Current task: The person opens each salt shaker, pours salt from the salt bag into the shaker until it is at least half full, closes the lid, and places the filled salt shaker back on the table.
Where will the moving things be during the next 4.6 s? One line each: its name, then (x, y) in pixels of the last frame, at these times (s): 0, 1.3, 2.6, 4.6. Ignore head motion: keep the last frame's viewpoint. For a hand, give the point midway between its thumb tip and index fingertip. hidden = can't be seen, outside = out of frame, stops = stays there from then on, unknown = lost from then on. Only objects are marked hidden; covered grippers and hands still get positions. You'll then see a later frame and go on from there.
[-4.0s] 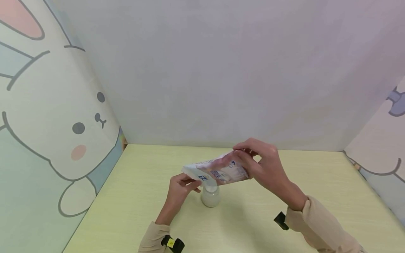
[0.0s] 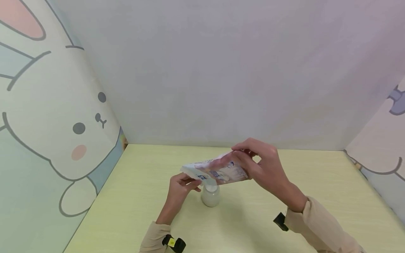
pink and white salt bag: (218, 170) (219, 170) (232, 175) (248, 187)
left hand: (199, 180) (200, 180) (201, 173) (238, 163)

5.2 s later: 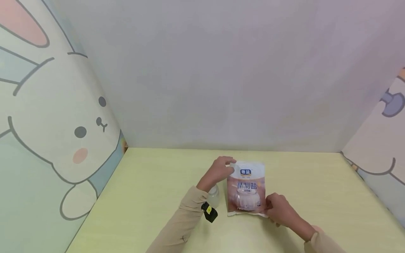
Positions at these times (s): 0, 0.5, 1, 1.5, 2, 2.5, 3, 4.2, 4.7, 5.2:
left hand: (235, 167) (235, 170) (235, 170) (229, 169) (214, 169) (200, 175) (191, 184) (188, 196) (191, 197) (192, 198)
right hand: (268, 215) (265, 213) (262, 210) (259, 210) (261, 210) (268, 204) (279, 200) (289, 222) (299, 236) (307, 241)

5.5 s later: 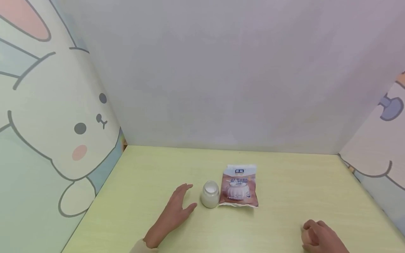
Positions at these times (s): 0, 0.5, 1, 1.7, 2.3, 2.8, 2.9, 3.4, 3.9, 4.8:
pink shaker lid: (310, 235) (307, 234) (306, 232) (303, 228) (298, 220) (288, 210) (286, 208) (275, 198) (262, 190) (242, 182)
left hand: (193, 197) (193, 197) (198, 197) (207, 196) (210, 193) stops
right hand: (307, 241) (307, 238) (304, 234) (300, 231) (296, 221) (287, 213) (286, 211) (275, 201) (262, 193) (242, 185)

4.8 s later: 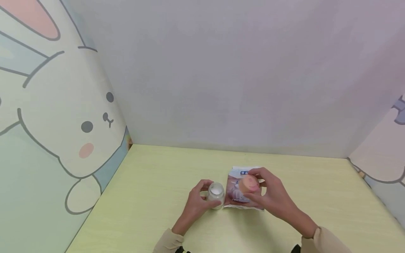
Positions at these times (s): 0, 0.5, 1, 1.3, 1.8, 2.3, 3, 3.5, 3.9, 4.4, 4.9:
pink shaker lid: (249, 185) (237, 184) (227, 183) (221, 183) (217, 186) stops
right hand: (248, 187) (235, 187) (226, 185) (219, 186) (214, 189) stops

